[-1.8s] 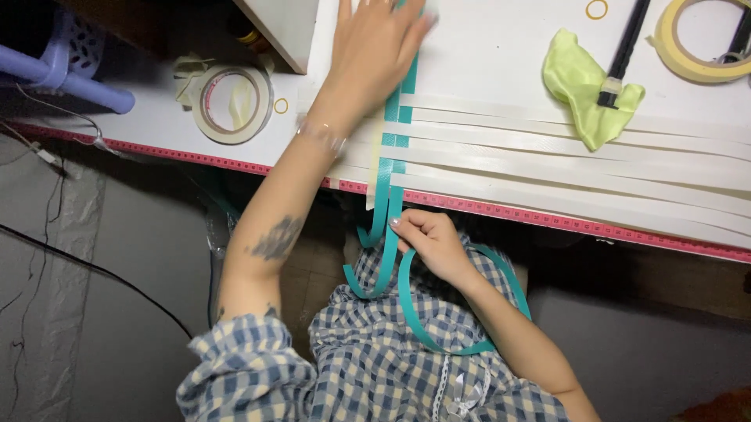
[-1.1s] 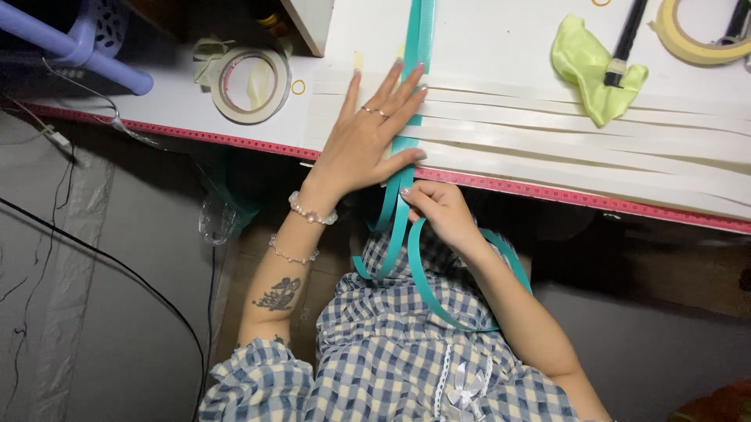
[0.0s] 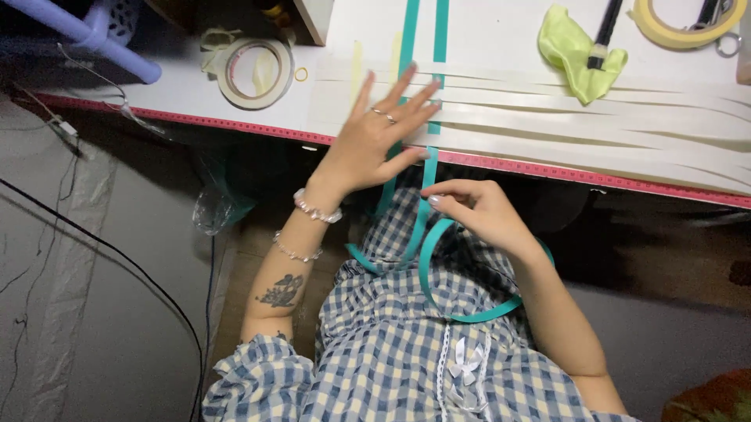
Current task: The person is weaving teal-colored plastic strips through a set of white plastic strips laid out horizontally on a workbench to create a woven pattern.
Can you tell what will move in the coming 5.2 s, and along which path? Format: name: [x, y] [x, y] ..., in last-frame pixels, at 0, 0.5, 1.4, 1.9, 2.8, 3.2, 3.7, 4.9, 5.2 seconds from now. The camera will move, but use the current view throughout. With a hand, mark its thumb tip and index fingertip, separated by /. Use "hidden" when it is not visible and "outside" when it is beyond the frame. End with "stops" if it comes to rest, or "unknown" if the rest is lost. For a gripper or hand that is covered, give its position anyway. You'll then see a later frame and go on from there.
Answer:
teal plastic strip: [433, 129] [421, 125] [407, 112] [410, 106] stops
teal plastic strip: [428, 287] [450, 286] [460, 289] [503, 282] [443, 298] [415, 280] [406, 249] stops
left hand: [431, 150]/[443, 101] [426, 161]/[442, 88] [414, 153]/[436, 46] [415, 169]/[415, 40] [309, 256]/[306, 240] [366, 209]/[360, 194] [393, 146]/[390, 126] [412, 150]/[416, 140] [413, 151]/[417, 141]
right hand: [434, 199]/[420, 198] [470, 221]/[459, 228] [484, 230]/[470, 239] [551, 242]/[528, 241] [474, 298]/[469, 302] [449, 265]/[447, 258] [452, 214]/[450, 200] [523, 134]/[530, 139] [524, 158]/[558, 141]

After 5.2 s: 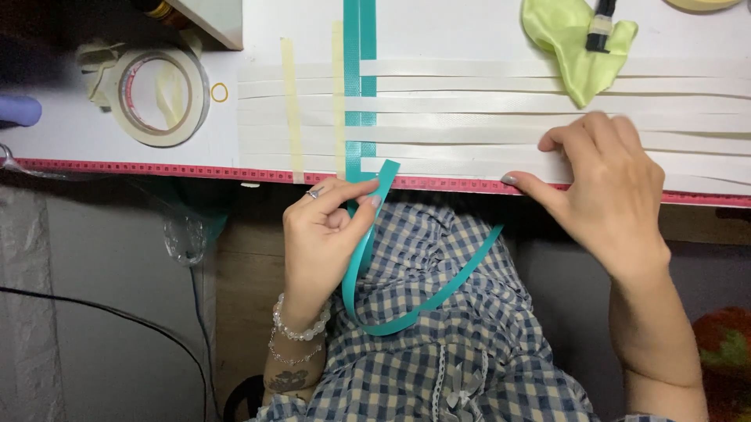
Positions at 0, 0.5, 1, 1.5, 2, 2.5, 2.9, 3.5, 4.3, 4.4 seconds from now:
teal plastic strip: [381, 329] [385, 333] [379, 331] [381, 337] [382, 342] [383, 343] [394, 338] [400, 332] [405, 328] [405, 323]
white plastic strip: [516, 152] [516, 152] [516, 152] [516, 152] [506, 151] [501, 141] [499, 149] [497, 161] [431, 155] [427, 152]
left hand: [373, 198]/[376, 183] [370, 198]/[375, 183] [370, 198]/[372, 180] [370, 199]/[375, 185] [381, 207]/[384, 191] [393, 210]/[396, 194] [403, 204]/[403, 185] [400, 193]/[394, 178] [399, 197]/[387, 194] [396, 196]/[382, 196]
right hand: [510, 175]/[551, 152] [558, 170]/[582, 165] [688, 171]/[690, 153] [670, 170]/[689, 172] [528, 167]/[530, 137] [531, 138]/[529, 132] [525, 140]/[526, 136] [528, 152]/[526, 154] [453, 156]/[441, 147] [448, 154]/[430, 146]

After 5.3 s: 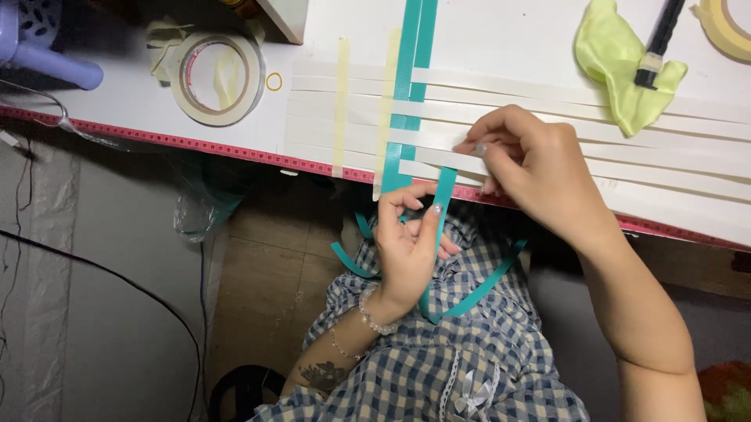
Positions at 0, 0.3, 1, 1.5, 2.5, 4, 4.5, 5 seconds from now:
teal plastic strip: [431, 318] [433, 311] [451, 237] [433, 241] [462, 228] [460, 204] [450, 203] [461, 204]
white plastic strip: [467, 164] [473, 166] [547, 174] stops
white plastic strip: [581, 130] [581, 130] [581, 130] [581, 130] [472, 116] [510, 123] stops
white plastic strip: [552, 91] [552, 91] [552, 91] [552, 91] [552, 91] [510, 71] [519, 64] [490, 82]
left hand: [433, 209]/[419, 210] [440, 200]/[421, 199] [453, 140]/[440, 102] [444, 147]/[442, 127] [446, 140]/[433, 122] [454, 104]/[456, 88] [461, 93]/[449, 88] [446, 104]/[434, 96]
right hand: [489, 147]/[473, 144] [473, 149]/[467, 130] [454, 98]/[479, 100] [470, 132]/[477, 103] [457, 106]/[452, 101] [490, 92]/[497, 80] [493, 81]/[486, 69] [478, 36]/[471, 49]

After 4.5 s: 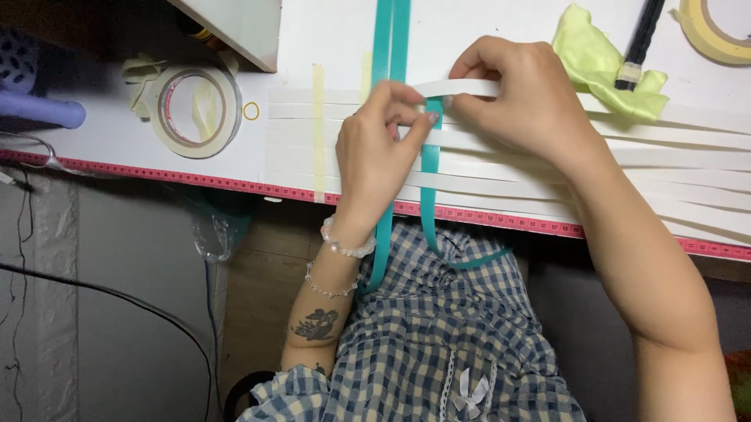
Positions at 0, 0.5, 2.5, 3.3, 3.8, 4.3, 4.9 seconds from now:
teal plastic strip: [428, 223] [444, 216] [438, 200] [422, 182] [420, 168] [414, 163] [410, 150]
white plastic strip: [481, 88] [534, 121] stops
left hand: [431, 112]/[419, 108] [413, 130]/[401, 122] [424, 292]/[440, 301] [381, 337]/[396, 353] [391, 352]/[405, 366] [382, 329]/[380, 352] [303, 352]/[285, 368]
right hand: [465, 97]/[456, 85] [447, 52]/[441, 65] unknown

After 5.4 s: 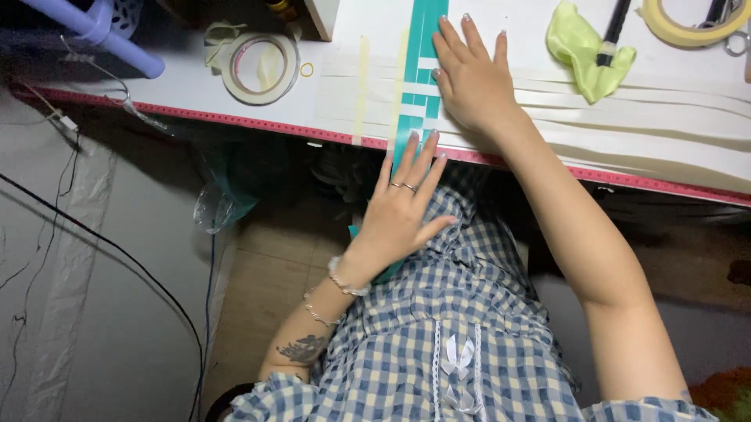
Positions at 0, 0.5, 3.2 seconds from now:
teal plastic strip: [432, 110] [437, 101] [440, 124]
left hand: [459, 218]/[443, 153] [462, 200]/[437, 133] unknown
right hand: [436, 69]/[437, 31] [466, 93]/[459, 47] [484, 242]/[479, 238]

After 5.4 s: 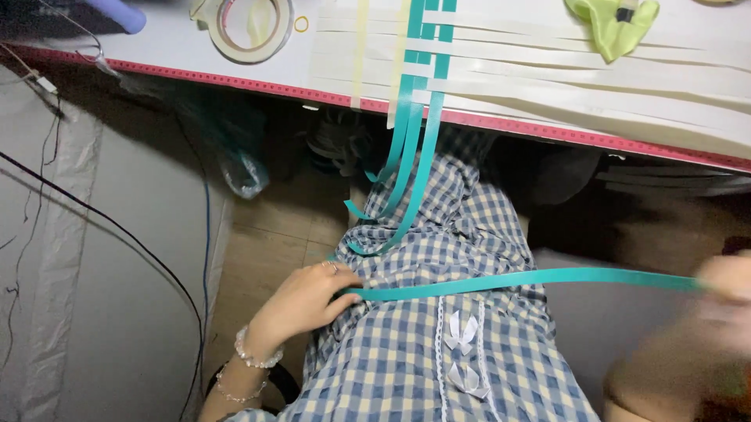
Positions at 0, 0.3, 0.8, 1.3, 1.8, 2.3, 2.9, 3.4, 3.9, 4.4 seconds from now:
teal plastic strip: [469, 285] [406, 297] [409, 274] [407, 251] [406, 245] [410, 239] [407, 245] [406, 250] [409, 247] [414, 252]
left hand: [357, 295]/[365, 282] [413, 201]/[413, 186] [444, 122]/[454, 78] [441, 115]/[456, 74] [449, 92]/[461, 74] [452, 97]/[461, 76] [452, 103]/[462, 84] [457, 97]/[470, 79] [484, 108]/[496, 82] [491, 83]/[503, 92]
right hand: [697, 307]/[663, 288] [482, 197]/[467, 203] [464, 179]/[448, 192] [451, 166]/[432, 172] [447, 155]/[432, 161] [447, 156]/[431, 162] [448, 159]/[443, 144] [459, 159]/[459, 138] [469, 152]/[461, 139] [494, 158]/[490, 141]

